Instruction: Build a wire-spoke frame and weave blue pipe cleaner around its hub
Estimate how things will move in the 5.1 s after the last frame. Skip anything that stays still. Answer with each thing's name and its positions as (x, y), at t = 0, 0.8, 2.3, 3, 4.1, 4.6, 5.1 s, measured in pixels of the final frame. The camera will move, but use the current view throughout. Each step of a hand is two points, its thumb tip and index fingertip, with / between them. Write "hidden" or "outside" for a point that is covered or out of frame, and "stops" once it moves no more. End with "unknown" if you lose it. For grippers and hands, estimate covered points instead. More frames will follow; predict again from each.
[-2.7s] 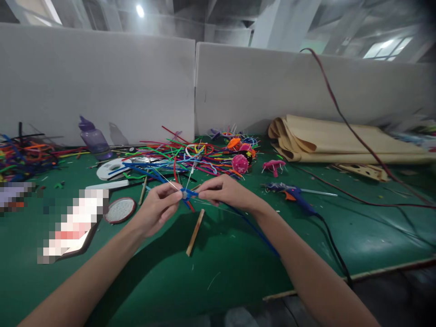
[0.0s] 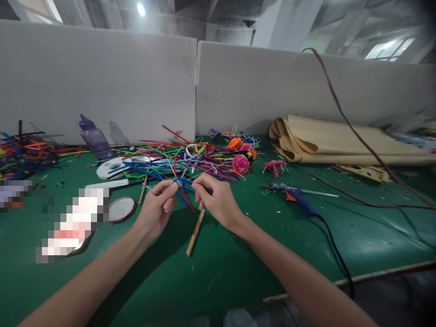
wire-spoke frame woven with blue pipe cleaner: (180, 183) (180, 190) (187, 185) (188, 188) (184, 183) (184, 192) (178, 180)
left hand: (178, 184)/(175, 185) (177, 190)/(174, 190) (186, 189)/(184, 187) (182, 186)/(184, 187) (181, 185)/(181, 182) (179, 192)/(180, 190) (174, 182)/(172, 180)
right hand: (194, 185)/(193, 191) (185, 205)/(184, 199) (200, 184)/(199, 187) (201, 184)/(197, 186) (202, 182)/(196, 182) (203, 195)/(199, 195) (197, 182)/(193, 181)

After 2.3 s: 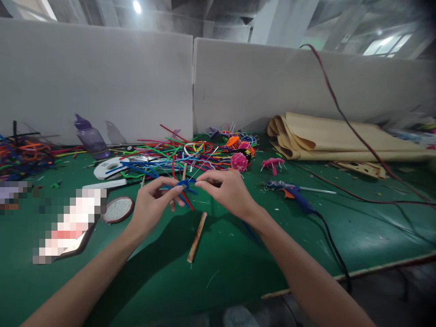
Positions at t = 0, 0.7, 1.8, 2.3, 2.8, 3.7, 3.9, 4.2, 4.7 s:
wire-spoke frame woven with blue pipe cleaner: (184, 184) (185, 187) (181, 182) (181, 191) (175, 179) (186, 176) (191, 174) (186, 183) (185, 186)
left hand: (183, 188)/(181, 186) (179, 185)/(181, 186) (178, 184)/(178, 181) (176, 192)/(177, 189) (171, 181)/(169, 179) (183, 186)/(181, 187) (183, 188)/(179, 188) (180, 186)/(184, 183) (181, 191)/(182, 192)
right hand: (197, 183)/(196, 186) (198, 182)/(194, 185) (200, 181)/(193, 181) (200, 194)/(196, 193) (194, 180)/(190, 180) (197, 180)/(194, 180) (202, 176)/(198, 176) (200, 182)/(194, 181) (198, 184)/(193, 184)

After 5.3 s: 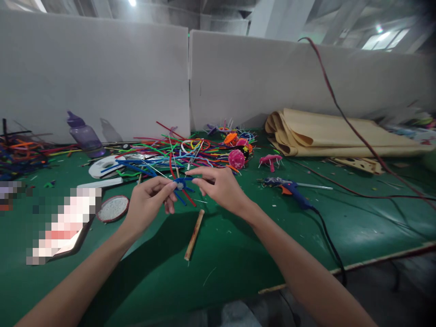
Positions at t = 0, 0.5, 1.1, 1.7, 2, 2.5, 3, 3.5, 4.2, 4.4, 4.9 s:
wire-spoke frame woven with blue pipe cleaner: (181, 183) (182, 187) (181, 187) (185, 190) (185, 191) (185, 189) (180, 184) (179, 196) (172, 183) stops
left hand: (177, 185)/(178, 190) (179, 184)/(180, 186) (177, 184)/(178, 184) (182, 190)/(180, 190) (183, 190)/(181, 191) (184, 193)/(179, 189) (177, 185)/(172, 185) (177, 196)/(172, 196) (167, 182)/(162, 183) (166, 180)/(163, 179) (167, 181)/(165, 180)
right hand: (195, 180)/(185, 175) (196, 180)/(185, 182) (195, 181)/(185, 182) (191, 183)/(189, 186) (186, 185)/(189, 189) (189, 182)/(186, 187) (195, 176)/(191, 179) (200, 189)/(197, 191) (192, 182)/(188, 185) (191, 182)/(184, 182) (186, 185)/(179, 185)

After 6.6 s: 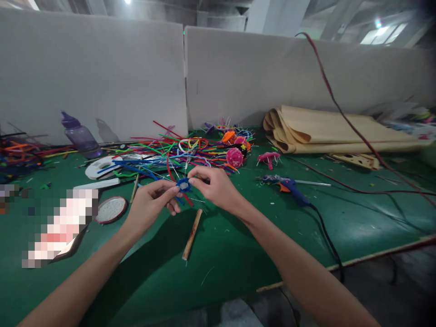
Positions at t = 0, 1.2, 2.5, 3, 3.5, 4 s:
wire-spoke frame woven with blue pipe cleaner: (183, 184) (182, 181) (176, 183) (176, 185) (178, 187) (167, 180)
left hand: (180, 188)/(182, 191) (178, 187)/(178, 188) (171, 183)/(171, 182) (171, 183)/(172, 183) (173, 185)/(173, 186) (164, 180)/(163, 181)
right hand: (191, 179)/(189, 182) (190, 184)/(189, 173) (191, 180)/(190, 181) (194, 182)/(190, 184) (193, 186)/(188, 189) (182, 186)/(182, 192)

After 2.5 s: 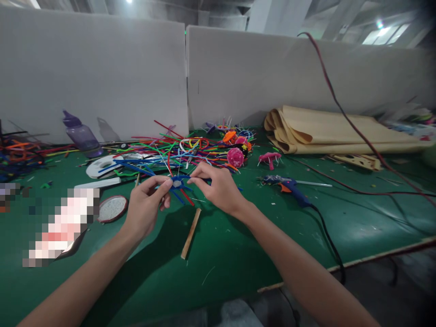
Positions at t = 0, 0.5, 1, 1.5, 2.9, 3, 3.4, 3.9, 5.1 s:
wire-spoke frame woven with blue pipe cleaner: (177, 183) (177, 184) (179, 186) (169, 179) (171, 177) (172, 177) (169, 178) (175, 177) (170, 177)
left hand: (173, 182)/(172, 182) (172, 183)/(173, 182) (174, 184)/(175, 185) (165, 180)/(164, 180) (170, 182)/(166, 181) (171, 183)/(167, 180) (168, 181)/(165, 178) (174, 185)/(170, 176) (169, 182)/(164, 179)
right hand: (193, 179)/(192, 181) (196, 181)/(192, 183) (194, 186)/(189, 189) (184, 185)/(184, 191) (184, 180)/(179, 181) (189, 176)/(183, 180) (187, 179)/(181, 184) (184, 179)/(184, 186) (183, 183)/(180, 187)

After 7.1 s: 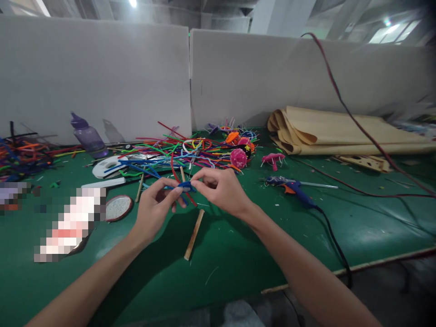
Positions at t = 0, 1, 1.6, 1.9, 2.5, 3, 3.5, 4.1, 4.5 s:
wire-spoke frame woven with blue pipe cleaner: (185, 186) (181, 184) (171, 176) (170, 176) (178, 178) (182, 174) (185, 182) (182, 184) (179, 182)
left hand: (182, 189)/(182, 187) (175, 184)/(174, 184) (167, 179)/(165, 177) (166, 178)/(163, 178) (178, 186)/(173, 180) (180, 185)/(178, 182) (184, 190)/(182, 172) (181, 187)/(182, 185) (177, 184)/(178, 183)
right hand: (194, 182)/(193, 187) (193, 182)/(192, 187) (191, 183)/(191, 183) (182, 190)/(181, 184) (194, 181)/(191, 185) (196, 178)/(193, 177) (205, 181)/(196, 177) (199, 173)/(195, 173) (201, 172)/(198, 172)

